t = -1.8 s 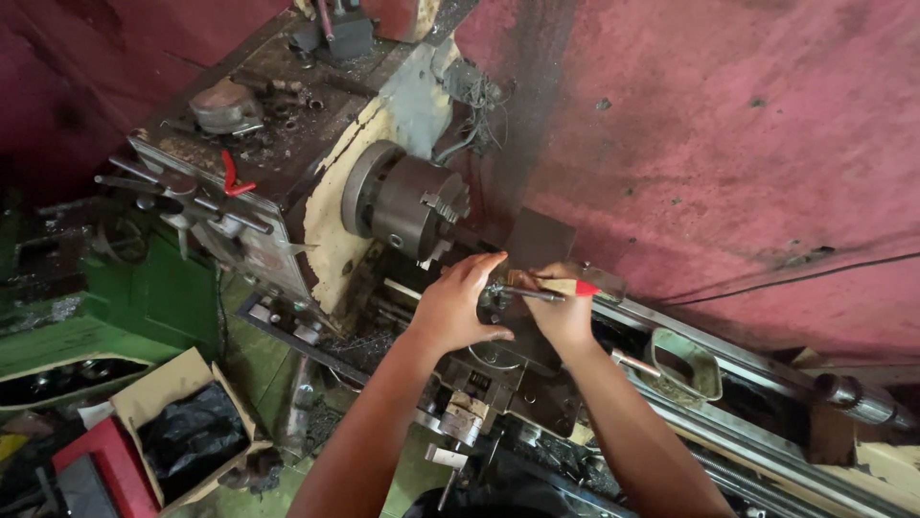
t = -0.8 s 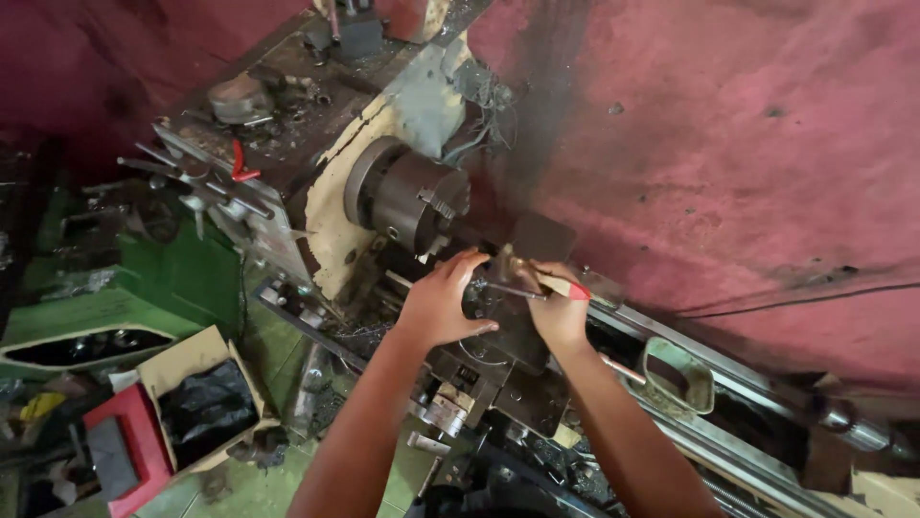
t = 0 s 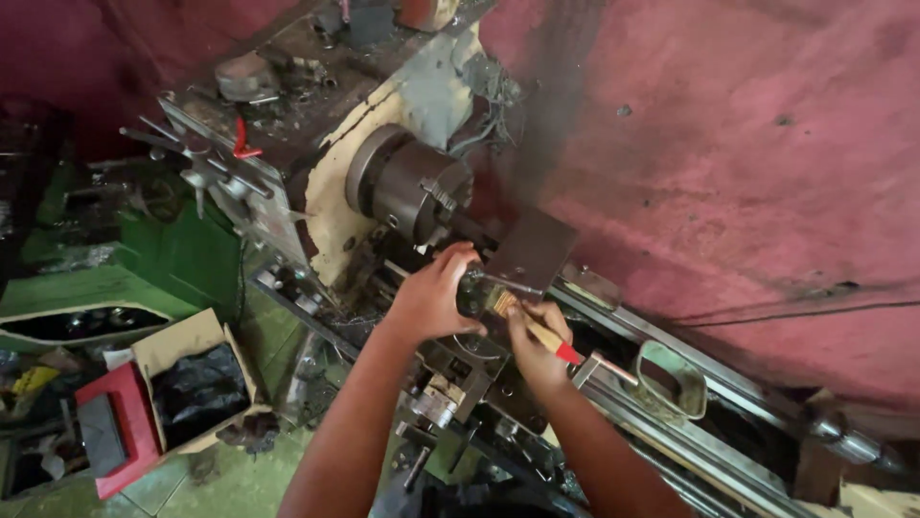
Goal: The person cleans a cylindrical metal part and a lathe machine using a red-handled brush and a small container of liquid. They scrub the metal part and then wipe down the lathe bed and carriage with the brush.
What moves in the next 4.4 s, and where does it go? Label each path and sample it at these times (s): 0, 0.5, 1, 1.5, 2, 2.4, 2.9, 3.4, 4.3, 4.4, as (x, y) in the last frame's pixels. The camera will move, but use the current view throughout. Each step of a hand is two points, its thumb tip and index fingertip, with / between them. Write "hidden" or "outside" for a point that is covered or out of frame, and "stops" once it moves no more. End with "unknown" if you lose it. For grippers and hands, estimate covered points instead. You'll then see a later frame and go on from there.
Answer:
wooden brush with red-tipped handle: (535, 328) (547, 332) (531, 342) (525, 347) (527, 345) (505, 331) (473, 331) (483, 331) (477, 321) (479, 322)
left hand: (483, 332)/(479, 260) (474, 334)/(476, 261) (468, 330)/(475, 260) (466, 328)/(474, 261) (460, 329)/(474, 262) (458, 328)/(473, 262) (439, 319)/(471, 258) (432, 329)/(471, 256) (428, 341)/(470, 253) (431, 342)/(471, 252)
right hand: (511, 308)/(522, 308) (529, 307)/(534, 313) (508, 314)/(507, 312) (506, 312)/(506, 310) (511, 311)/(513, 305) (472, 304)/(487, 285) (451, 308)/(459, 317) (454, 313)/(462, 308) (450, 307)/(456, 293) (453, 309)/(451, 295)

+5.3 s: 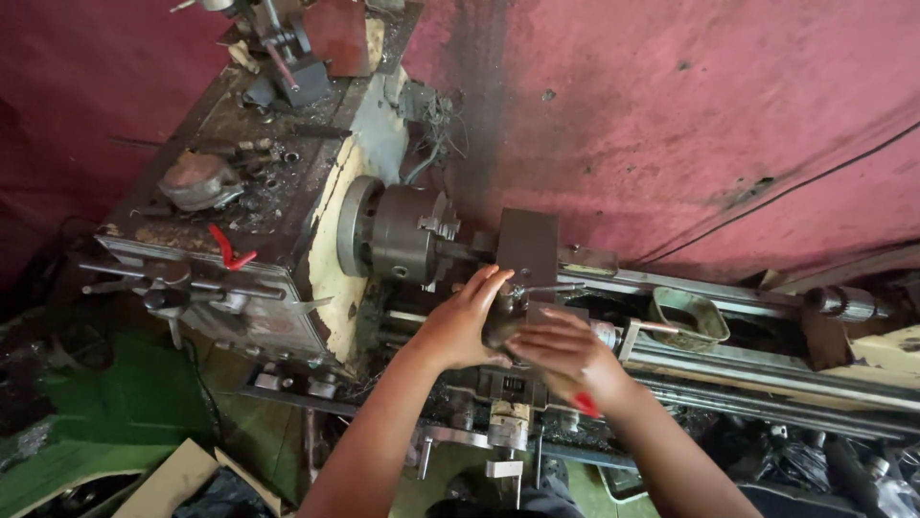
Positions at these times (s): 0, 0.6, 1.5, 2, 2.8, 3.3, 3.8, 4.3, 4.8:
wooden brush with red-tipped handle: (553, 374) (574, 350) (566, 341) (532, 353) (495, 266) (490, 260) (491, 259) (510, 249) (500, 261)
left hand: (501, 367)/(512, 275) (509, 373)/(513, 277) (515, 367)/(515, 275) (512, 355)/(504, 263) (504, 337)/(450, 266) (475, 322)/(439, 267) (453, 302)/(437, 278) (485, 306)/(466, 277) (517, 333)/(482, 266)
right hand: (532, 356)/(509, 353) (548, 331)/(540, 319) (537, 325)/(523, 318) (523, 346)/(510, 331) (482, 286)/(476, 271) (473, 271)/(467, 259) (481, 282)/(478, 276) (499, 266)/(498, 268) (495, 269)/(504, 268)

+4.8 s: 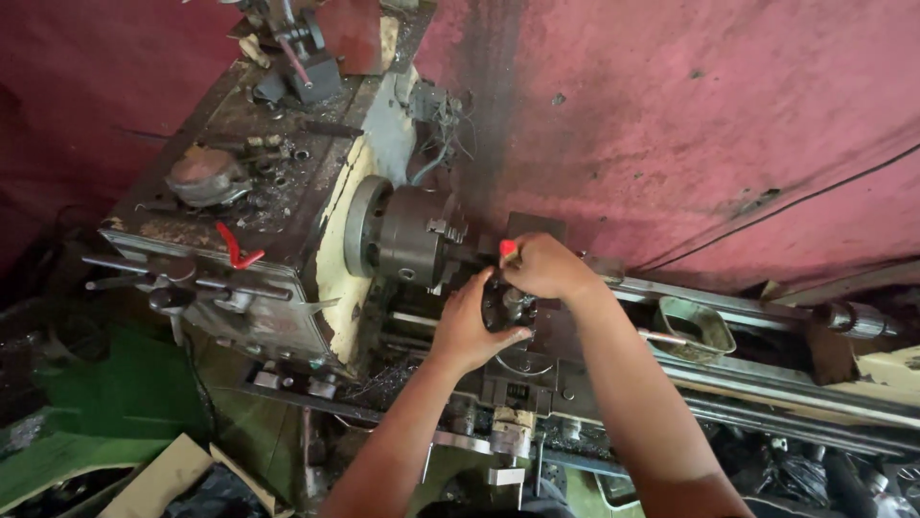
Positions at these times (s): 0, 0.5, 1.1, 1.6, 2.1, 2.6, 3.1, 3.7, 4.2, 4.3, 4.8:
wooden brush with red-tipped handle: (509, 265) (496, 267) (492, 266) (496, 265) (491, 269) (500, 265) (511, 359) (526, 377) (517, 402) (532, 402) (563, 403)
left hand: (526, 338)/(491, 269) (521, 325)/(492, 279) (520, 323)/(490, 277) (518, 322)/(487, 276) (519, 322)/(488, 278) (518, 335)/(494, 274) (499, 369)/(496, 277) (491, 342)/(495, 278) (494, 301)/(503, 276) (494, 305)/(503, 278) (552, 308)/(552, 265)
right hand: (503, 273)/(512, 271) (486, 285)/(489, 287) (484, 288)/(513, 287) (487, 284)/(502, 282) (485, 289)/(502, 286) (489, 272)/(507, 273) (496, 344)/(496, 341) (497, 368)/(498, 359) (496, 379)/(496, 379) (514, 380)/(511, 376) (544, 386)/(546, 380)

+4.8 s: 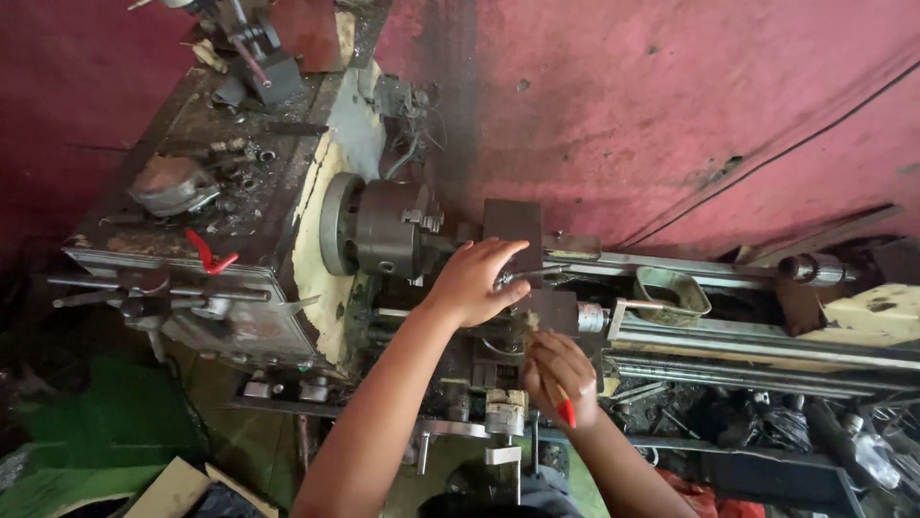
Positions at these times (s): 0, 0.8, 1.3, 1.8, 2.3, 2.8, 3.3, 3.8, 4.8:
wooden brush with red-tipped handle: (549, 374) (571, 325) (587, 330) (588, 284) (538, 231) (548, 229) (564, 314) (555, 331) (585, 298)
left hand: (530, 283)/(527, 243) (531, 266)/(526, 260) (530, 256)/(525, 261) (520, 251)/(518, 241) (503, 255)/(501, 221) (510, 258)/(510, 237) (535, 330)/(512, 246) (514, 300)/(506, 261) (510, 299)/(503, 266)
right hand: (530, 360)/(530, 354) (545, 315)/(539, 312) (559, 325)/(556, 321) (559, 275)/(556, 272) (521, 221)/(524, 229) (533, 232)/(531, 234) (545, 311)/(540, 296) (531, 327)/(523, 304) (561, 292)/(557, 286)

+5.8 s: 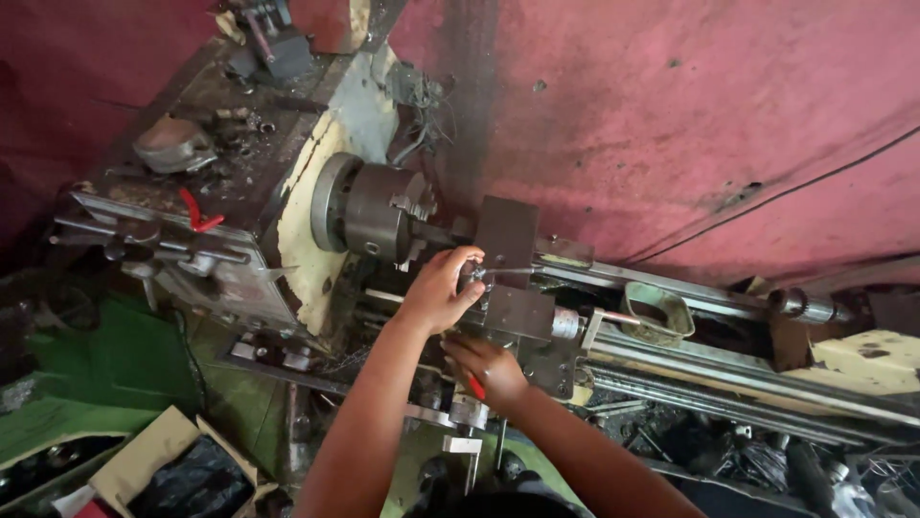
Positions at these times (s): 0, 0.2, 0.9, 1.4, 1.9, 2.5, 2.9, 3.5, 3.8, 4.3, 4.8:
wooden brush with red-tipped handle: (464, 368) (491, 366) (546, 389) (497, 384) (526, 388) (456, 387) (494, 378) (473, 358) (524, 357) (471, 363) (488, 373)
left hand: (480, 287)/(480, 256) (477, 287)/(481, 257) (480, 286)/(480, 254) (479, 286)/(481, 255) (479, 291)/(480, 258) (465, 276)/(479, 257) (466, 275)/(479, 257) (468, 276)/(482, 255) (468, 276)/(480, 255) (463, 274)/(480, 258) (450, 268)/(481, 251)
right hand: (451, 360)/(444, 342) (482, 363)/(472, 346) (539, 378)/(534, 367) (482, 390)/(484, 363) (518, 378)/(511, 370) (443, 382)/(435, 373) (487, 371)/(481, 359) (445, 345)/(449, 335) (499, 342)/(503, 336) (450, 341)/(453, 332) (469, 361)/(466, 346)

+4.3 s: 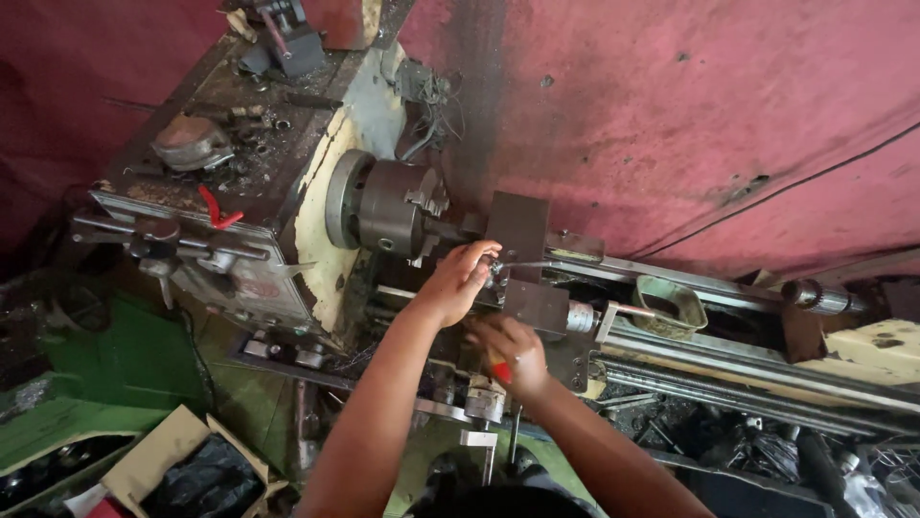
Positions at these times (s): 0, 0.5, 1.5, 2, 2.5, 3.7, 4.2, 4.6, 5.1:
wooden brush with red-tipped handle: (490, 357) (508, 367) (437, 255) (440, 236) (451, 222) (429, 238) (524, 285) (554, 346) (626, 399)
left hand: (482, 268)/(498, 252) (471, 262)/(500, 245) (390, 276)/(413, 249) (395, 275)/(415, 256) (402, 270)/(418, 251) (391, 257)/(429, 232) (458, 266)/(483, 235) (509, 290)/(514, 234) (576, 298)/(562, 249)
right hand: (469, 335)/(471, 326) (488, 355)/(485, 340) (432, 274)/(451, 261) (436, 247)/(454, 238) (443, 227)/(464, 224) (429, 250)/(450, 245) (506, 296)/(491, 282) (524, 341)/(523, 324) (614, 393)/(604, 386)

